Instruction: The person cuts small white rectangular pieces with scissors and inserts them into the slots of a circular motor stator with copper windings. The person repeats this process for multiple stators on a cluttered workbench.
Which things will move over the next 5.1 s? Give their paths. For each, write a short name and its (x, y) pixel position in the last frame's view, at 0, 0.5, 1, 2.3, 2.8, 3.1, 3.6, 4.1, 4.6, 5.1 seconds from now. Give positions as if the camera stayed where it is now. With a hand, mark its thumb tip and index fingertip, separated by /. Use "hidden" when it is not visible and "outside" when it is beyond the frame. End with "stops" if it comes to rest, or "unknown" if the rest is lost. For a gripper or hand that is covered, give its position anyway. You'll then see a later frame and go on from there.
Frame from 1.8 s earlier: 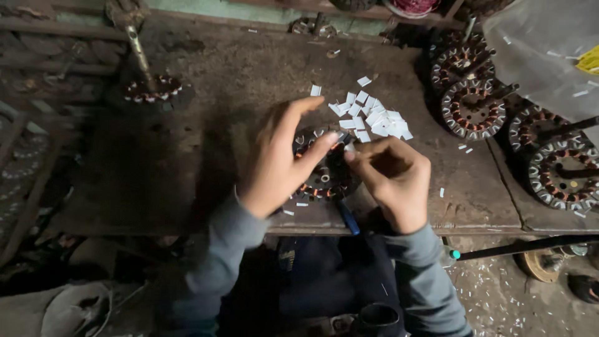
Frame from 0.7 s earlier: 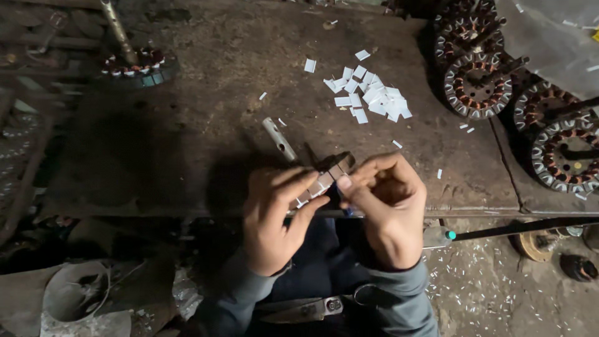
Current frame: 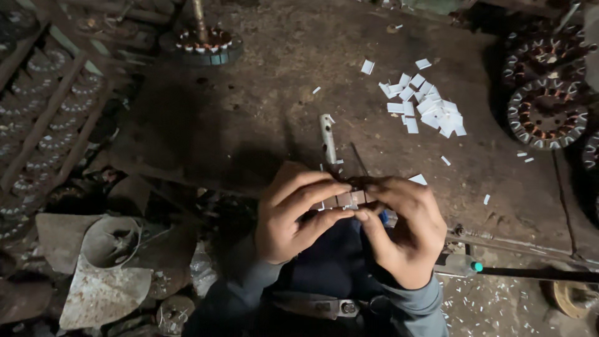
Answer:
copper-wound motor stator with shaft: (342, 199) (345, 224) (340, 219) (375, 155) stops
large metal scissors: (337, 306) (337, 306) (337, 306) (337, 306) outside outside (463, 317) (434, 319) (420, 317) outside
small white insulation piece: (418, 180) (418, 180) (418, 180) (418, 180) (427, 211) (433, 232) (444, 272) (437, 284) (435, 289) (361, 288)
left hand: (347, 213)/(340, 186) (348, 235)/(348, 211) (354, 226)/(350, 199) (348, 156)/(334, 133) (433, 190)/(433, 173) (417, 234)/(424, 221) (428, 270)/(432, 259) (417, 287)/(425, 275) (422, 296)/(423, 281) (349, 297)/(352, 286)
right hand: (359, 209)/(377, 192) (363, 227)/(384, 217) (362, 218)/(379, 205) (371, 329)/(372, 315) outside/(389, 335) outside outside/(404, 303) (372, 334)/(392, 308) outside outside

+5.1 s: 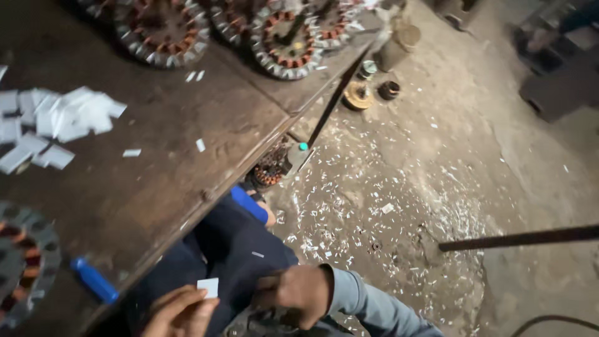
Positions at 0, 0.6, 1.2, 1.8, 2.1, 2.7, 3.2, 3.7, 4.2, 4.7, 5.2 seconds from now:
copper-wound motor stator with shaft: (14, 267) (14, 267) (14, 267) (14, 267) outside outside outside outside outside outside outside
large metal scissors: (267, 320) (233, 314) stops
small white insulation piece: (208, 287) (206, 264) (182, 273) outside outside hidden hidden outside outside outside hidden
left hand: (208, 305)/(198, 299) (210, 273)/(196, 255) (179, 282)/(177, 282) (95, 318)/(80, 328) outside outside outside outside outside outside outside
right hand: (278, 323)/(256, 308) (229, 259)/(223, 255) (210, 259)/(203, 252) (109, 325)/(91, 321) outside outside outside outside outside outside outside

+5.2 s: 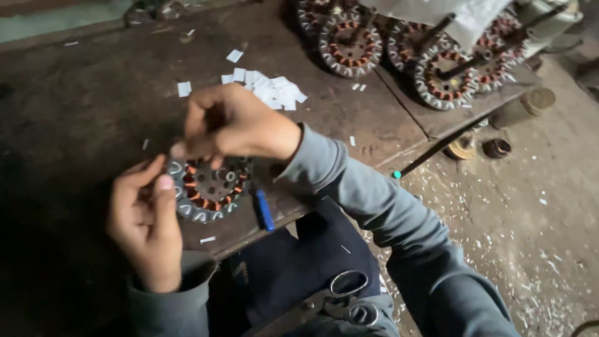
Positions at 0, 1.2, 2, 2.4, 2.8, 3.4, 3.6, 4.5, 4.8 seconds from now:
copper-wound motor stator with shaft: (208, 180) (203, 181) (189, 193) stops
large metal scissors: (316, 304) (316, 304) (316, 304) (316, 304) (324, 302) (251, 317) (245, 314) (301, 326) (289, 331)
small white insulation piece: hidden hidden (292, 240) (235, 246) (204, 273) (206, 295) (207, 293) outside (279, 263)
left hand: (168, 178)/(159, 162) (171, 168)/(162, 164) (288, 259)/(264, 239) (235, 254)/(233, 239) (208, 281)/(201, 266) (201, 308)/(194, 294) (203, 307)/(198, 303) outside (268, 280)/(264, 268)
right hand: (185, 154)/(191, 141) (223, 119)/(218, 102) (311, 229)/(309, 221) (354, 295)/(333, 280) (368, 291)/(356, 280) outside/(279, 289) (276, 330)/(275, 294) (334, 307)/(319, 301) (293, 257)/(286, 248)

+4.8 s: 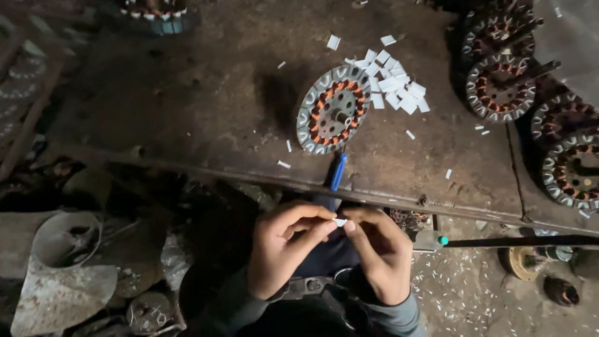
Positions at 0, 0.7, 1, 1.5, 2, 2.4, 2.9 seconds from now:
copper-wound motor stator with shaft: (334, 110) (334, 110) (334, 110) (338, 118) (334, 134) (334, 129) (334, 142)
small white insulation piece: (340, 222) (344, 207) (337, 179) (359, 94) (356, 124) (357, 124) (351, 141)
left hand: (328, 225)/(330, 214) (343, 215)/(332, 210) (339, 181)/(327, 178) (339, 100)/(340, 77) (337, 137)/(341, 110) (347, 140)/(335, 104) (343, 150)/(335, 121)
right hand: (351, 228)/(349, 217) (350, 213)/(350, 205) (343, 193)/(350, 182) (365, 103)/(369, 101) (360, 129)/(371, 126) (358, 136)/(366, 108) (379, 170)/(392, 142)

